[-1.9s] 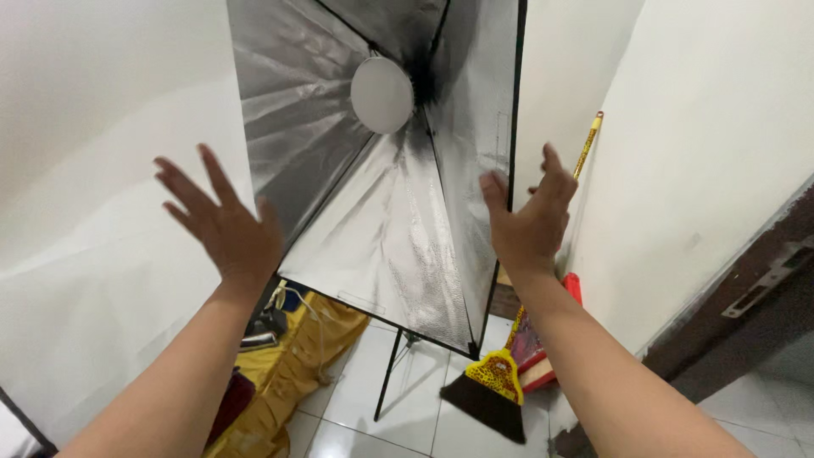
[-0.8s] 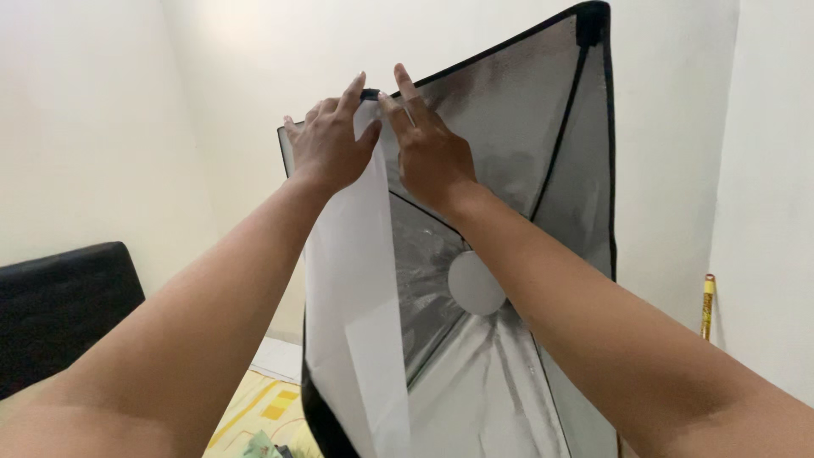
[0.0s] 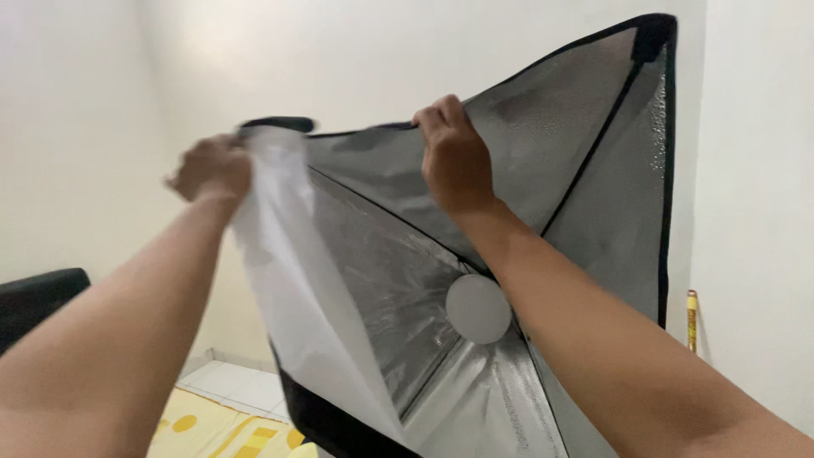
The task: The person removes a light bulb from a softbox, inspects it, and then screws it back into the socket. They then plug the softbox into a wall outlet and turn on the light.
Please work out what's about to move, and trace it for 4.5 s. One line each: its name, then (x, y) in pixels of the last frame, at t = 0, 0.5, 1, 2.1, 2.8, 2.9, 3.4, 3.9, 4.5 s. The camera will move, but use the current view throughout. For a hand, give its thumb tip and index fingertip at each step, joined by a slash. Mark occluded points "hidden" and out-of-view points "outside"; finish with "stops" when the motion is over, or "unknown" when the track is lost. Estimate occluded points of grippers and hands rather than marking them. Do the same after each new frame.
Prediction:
black and silver softbox on a stand: (490, 293) (465, 272) (465, 272) (533, 362) outside outside outside (462, 445) (389, 392)
white diffuser cloth with black trim: (305, 286) (252, 354) outside outside outside stops
left hand: (235, 140)/(233, 143) (140, 271)/(70, 276) (313, 361)/(285, 318) (330, 396)/(279, 372) outside outside outside outside outside
right hand: (428, 123)/(419, 120) (412, 157)/(381, 129) outside outside outside outside outside (548, 452)/(534, 408) (468, 337)/(464, 334)

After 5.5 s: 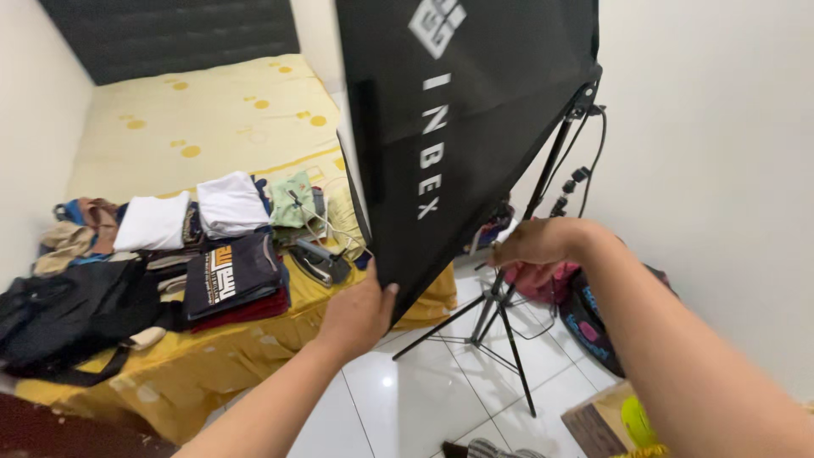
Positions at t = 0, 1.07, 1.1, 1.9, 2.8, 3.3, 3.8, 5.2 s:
white LED light bulb: (514, 74) (514, 74) (514, 74) (514, 74) (543, 87) (560, 97) stops
black and silver softbox on a stand: (458, 108) (507, 109) (510, 109) (548, 111) (516, 89) (500, 63) (496, 66) (490, 66)
left hand: (394, 286)/(372, 256) (406, 274)/(424, 242) (408, 268)/(426, 236) (495, 159)/(513, 102) (432, 53)/(434, 51) stops
right hand: (499, 259)/(502, 263) (536, 253)/(550, 259) (537, 254)/(553, 258) (457, 220)/(474, 174) (542, 67)/(607, 108) (561, 72)/(609, 110) (545, 88)/(610, 94) (565, 66)/(598, 129)

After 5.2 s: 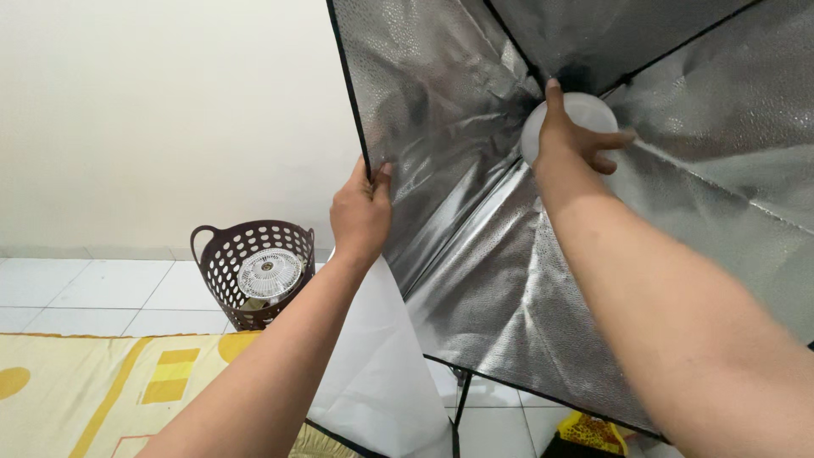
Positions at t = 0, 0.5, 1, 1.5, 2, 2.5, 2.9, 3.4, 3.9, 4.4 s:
white LED light bulb: (571, 132) (573, 132) (578, 134) (584, 131) (586, 130) (596, 134) (586, 119) (567, 116) (575, 126) (567, 111)
black and silver softbox on a stand: (572, 146) (569, 148) (578, 149) (585, 143) (594, 135) (614, 126) (614, 126) (592, 118) (637, 119) (637, 101)
left hand: (388, 168)/(382, 155) (389, 171)/(385, 159) (389, 166)/(382, 153) (391, 170)/(382, 161) (392, 170)/(383, 172) (399, 165)/(333, 115) (508, 166)/(491, 86) (595, 157)/(550, 71) (611, 155)/(554, 68) (605, 66)/(488, 110)
right hand: (546, 93)/(636, 136) (531, 124)/(634, 111) (526, 147)/(618, 68) (543, 117)/(643, 112) (539, 170)/(574, 84) (547, 161)/(649, 86) (582, 157)/(672, 89) (655, 152)/(677, 75) (714, 133)/(726, 45) (707, 136)/(730, 43)

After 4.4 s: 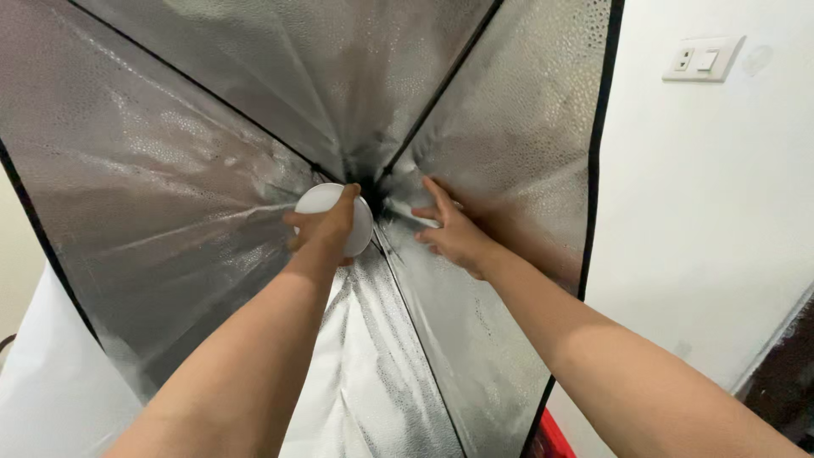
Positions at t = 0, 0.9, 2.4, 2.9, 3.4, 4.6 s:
white LED light bulb: (333, 219) (341, 202) (346, 209) stops
left hand: (356, 189)/(283, 217) (381, 210)/(310, 170) (388, 239)/(324, 171) (382, 193)/(300, 197) (388, 239)/(340, 167) (390, 219)/(319, 178)
right hand: (419, 237)/(427, 179) (422, 237)/(433, 182) (427, 222)/(440, 174) (428, 221)/(443, 173) (432, 214)/(447, 169) (431, 224)/(445, 175)

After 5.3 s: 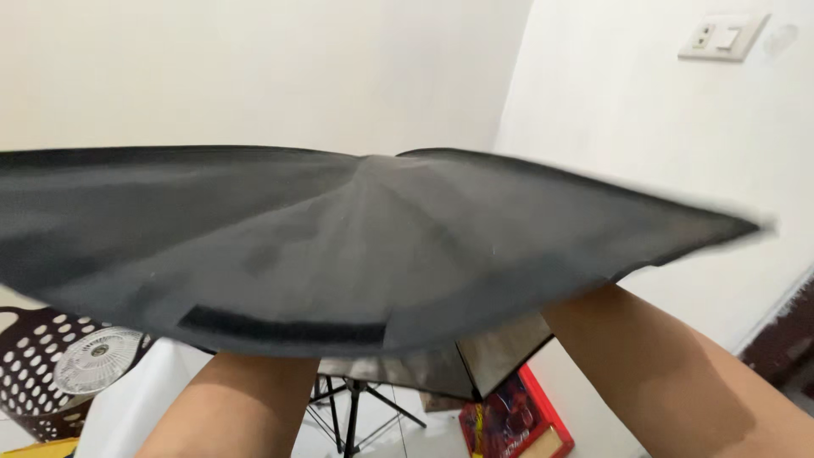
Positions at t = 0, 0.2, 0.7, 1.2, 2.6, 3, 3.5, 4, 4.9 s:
white LED light bulb: (343, 222) (339, 232) (310, 281) (226, 359) outside outside outside outside outside
black and silver softbox on a stand: (375, 248) (382, 213) (391, 230) (399, 255) hidden hidden hidden hidden hidden
left hand: (359, 201)/(306, 232) (355, 199)/(314, 235) (317, 245)/(287, 265) (189, 351)/(185, 339) unknown
right hand: (451, 197)/(447, 192) (447, 141)/(436, 168) (472, 96)/(448, 151) (424, 122)/(415, 156) outside outside outside outside outside

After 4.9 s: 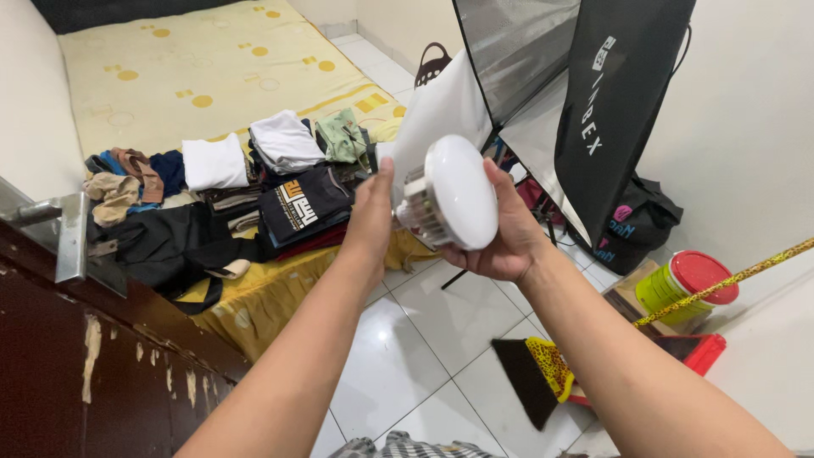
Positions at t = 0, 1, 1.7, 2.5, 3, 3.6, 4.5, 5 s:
white LED light bulb: (448, 195) (411, 184) (410, 182) (410, 184) (412, 175) (391, 177) (383, 163) (389, 163)
left hand: (386, 155)/(404, 168) (368, 153)/(394, 163) (372, 148)/(421, 157) (367, 157)/(419, 161) (366, 143)/(415, 154) (343, 151)/(397, 158) (329, 136)/(373, 128) (339, 137)/(389, 136)
right hand: (492, 160)/(438, 180) (432, 177)/(445, 135) (435, 199)/(446, 135) (437, 203)/(440, 117) (438, 193)/(440, 107) (410, 216)/(423, 109) (398, 229)/(414, 89) (420, 188)/(415, 84)

